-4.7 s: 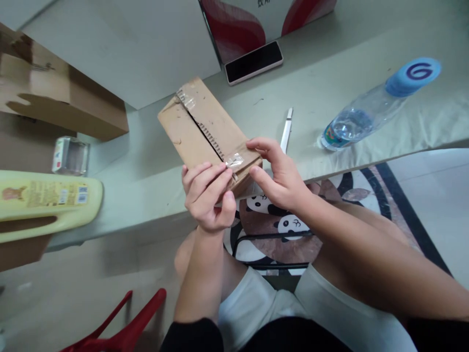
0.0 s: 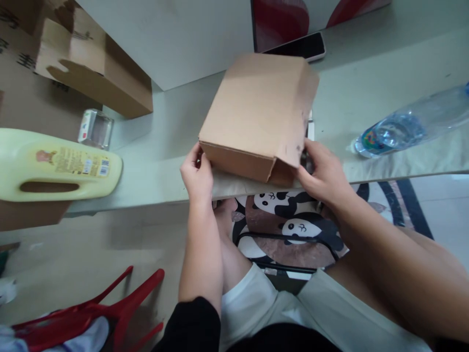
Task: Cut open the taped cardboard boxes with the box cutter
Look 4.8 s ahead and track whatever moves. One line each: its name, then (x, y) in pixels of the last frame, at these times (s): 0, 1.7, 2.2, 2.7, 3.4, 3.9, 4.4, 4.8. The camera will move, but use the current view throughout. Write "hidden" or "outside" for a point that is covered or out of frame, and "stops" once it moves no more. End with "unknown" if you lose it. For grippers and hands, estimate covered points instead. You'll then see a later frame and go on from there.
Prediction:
small brown cardboard box: (258, 115) hidden (247, 136) (242, 138) hidden hidden hidden hidden

